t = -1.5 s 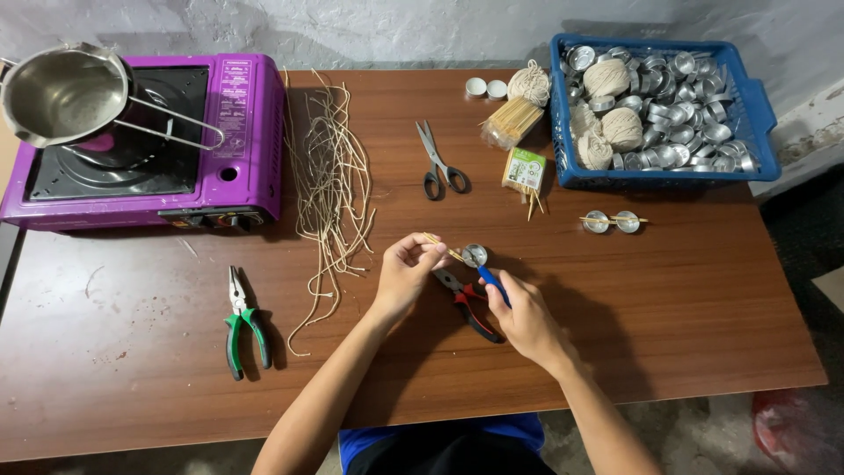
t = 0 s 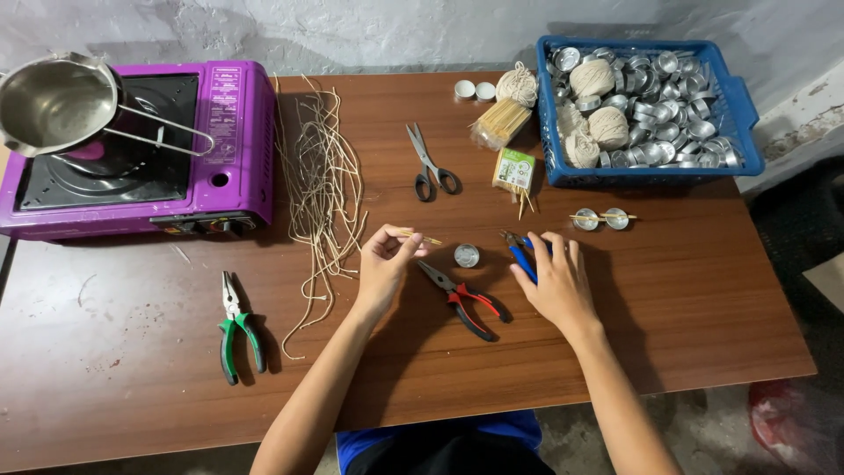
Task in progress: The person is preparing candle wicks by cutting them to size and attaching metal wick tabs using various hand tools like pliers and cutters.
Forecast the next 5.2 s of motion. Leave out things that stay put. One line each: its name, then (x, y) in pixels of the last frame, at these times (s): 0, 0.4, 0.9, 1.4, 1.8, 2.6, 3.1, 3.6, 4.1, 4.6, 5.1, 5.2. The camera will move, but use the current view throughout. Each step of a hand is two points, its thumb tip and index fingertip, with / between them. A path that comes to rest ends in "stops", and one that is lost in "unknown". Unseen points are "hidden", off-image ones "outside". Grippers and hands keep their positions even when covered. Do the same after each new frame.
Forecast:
pair of toothpicks: (425, 239) (441, 252) (467, 220) hidden hidden hidden hidden hidden hidden (463, 221) stops
black-handled scissors: (429, 166) (429, 166) (429, 166) (429, 166) (424, 168) (426, 168) (426, 168) (426, 168) (422, 165) (452, 179) (423, 264) (421, 264)
long wick string: (314, 278) (314, 278) (314, 278) (314, 278) (301, 292) (302, 262) (295, 270) (299, 274) (296, 276) (292, 275) (298, 277) (301, 277)
left hand: (418, 236)/(414, 233) (438, 254)/(430, 248) (430, 248)/(424, 235) (337, 260)/(340, 257) (363, 230)/(352, 225) (385, 221)/(378, 207) (394, 223)/(395, 220) (404, 233)/(407, 228) (406, 234)/(407, 230) (399, 229)/(401, 226) (403, 237)/(407, 236) (400, 240)/(405, 237)
right hand: (517, 267)/(532, 237) (458, 268)/(455, 253) (480, 230)/(479, 228) (463, 208)/(470, 201) (428, 189)/(440, 177) (414, 218)/(404, 200) (409, 232)/(407, 222) (450, 200)/(447, 186) (439, 189)/(433, 152) (440, 204)/(444, 184) (424, 282)/(425, 288) (419, 285)/(424, 290)

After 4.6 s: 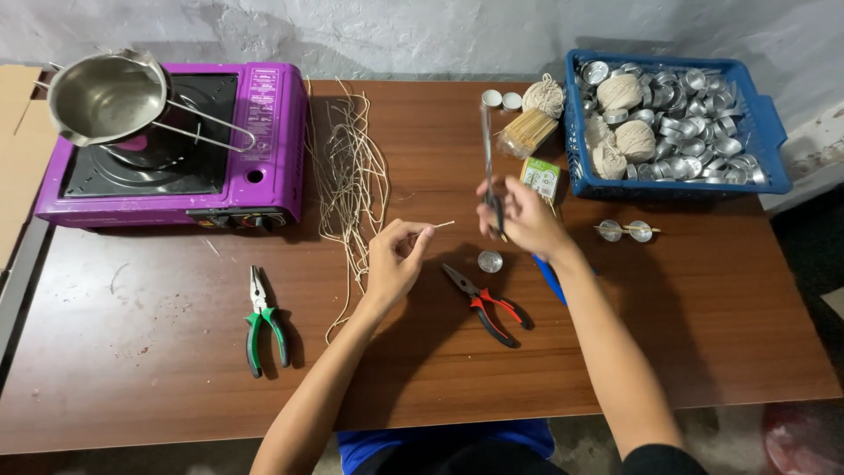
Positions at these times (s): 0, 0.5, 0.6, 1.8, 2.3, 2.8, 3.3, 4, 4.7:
black-handled scissors: (491, 185) (461, 266) (460, 266) (466, 267) (486, 170) (474, 159) stops
red and black pliers: (480, 300) (480, 300) (480, 300) (480, 300) (480, 300) (480, 300) (476, 295) (439, 160) (448, 146)
long wick string: (348, 269) (352, 271) (351, 271) (386, 236) stops
short wick piece: hidden (449, 227) (451, 234) (448, 250) stops
left hand: (431, 232)/(433, 229) (435, 240)/(439, 239) (431, 244)/(436, 241) (413, 235)/(416, 227) (396, 239)/(396, 234) (401, 242)/(402, 240) (398, 245)/(394, 232) stops
right hand: (474, 209)/(478, 190) (455, 285)/(454, 291) (450, 288)/(454, 294) (453, 286)/(455, 288) (483, 193)/(489, 178) (479, 176)/(488, 173) (483, 330)/(501, 300) (431, 182)/(456, 173) (539, 299)/(577, 244)

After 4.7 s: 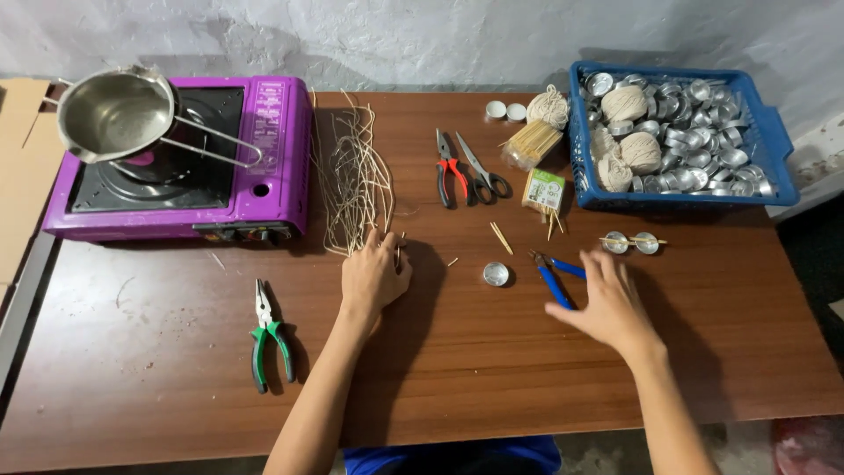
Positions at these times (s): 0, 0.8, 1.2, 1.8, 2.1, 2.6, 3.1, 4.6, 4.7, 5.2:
blue-handled cutters: (553, 273) (414, 168) (401, 166) (408, 170) stops
pair of toothpicks: (501, 237) (501, 237) (501, 237) (501, 235) (501, 233) (493, 243) (493, 253) (471, 266) stops
long wick string: (394, 244) (391, 239) (391, 239) (395, 237) (399, 237) (361, 287) stops
left hand: (401, 260)/(399, 248) (397, 258)/(393, 247) (397, 258)/(390, 249) (397, 259)/(390, 247) (400, 256)/(396, 246) (450, 269)/(434, 259) (458, 265)/(444, 262) (471, 274)/(466, 270) stops
right hand: (546, 312)/(583, 255) (405, 190)/(437, 167) (396, 187)/(427, 175) (483, 217)/(486, 218) (502, 245)/(511, 238) (498, 251)/(496, 245) (501, 262)/(498, 249) (479, 273)/(475, 268) (479, 274)/(475, 268) (481, 272)/(481, 255)

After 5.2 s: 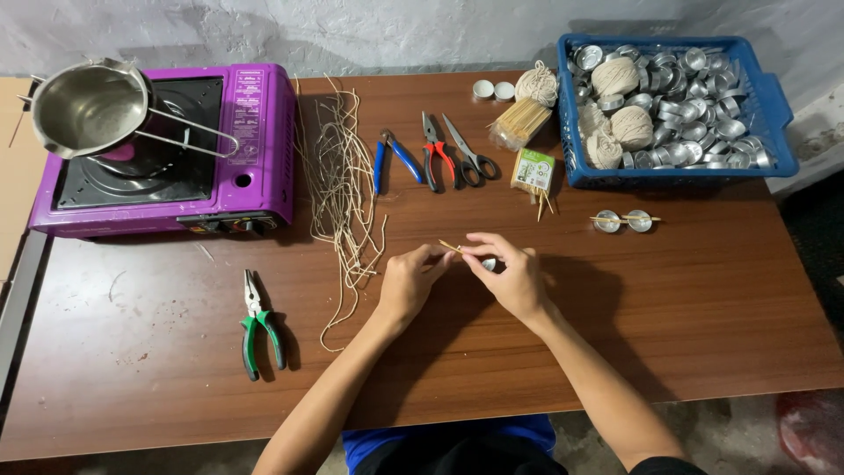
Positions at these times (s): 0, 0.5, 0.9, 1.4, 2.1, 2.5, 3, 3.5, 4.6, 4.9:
pair of toothpicks: (452, 247) (453, 246) (454, 248) (456, 259) (459, 271) (458, 268) (455, 262) (452, 259) stops
short wick piece: (448, 253) (452, 254) (455, 256) (453, 260) (457, 269) (457, 268) (454, 262) (450, 259) stops
right hand: (465, 256)/(463, 238) (465, 253)/(471, 232) (468, 255)/(475, 227) (462, 265)/(464, 246) (466, 275)/(461, 264) (458, 277)/(457, 263) (458, 268)/(454, 264) (457, 264)/(451, 260) (456, 258)/(452, 255) (460, 260)/(458, 254)

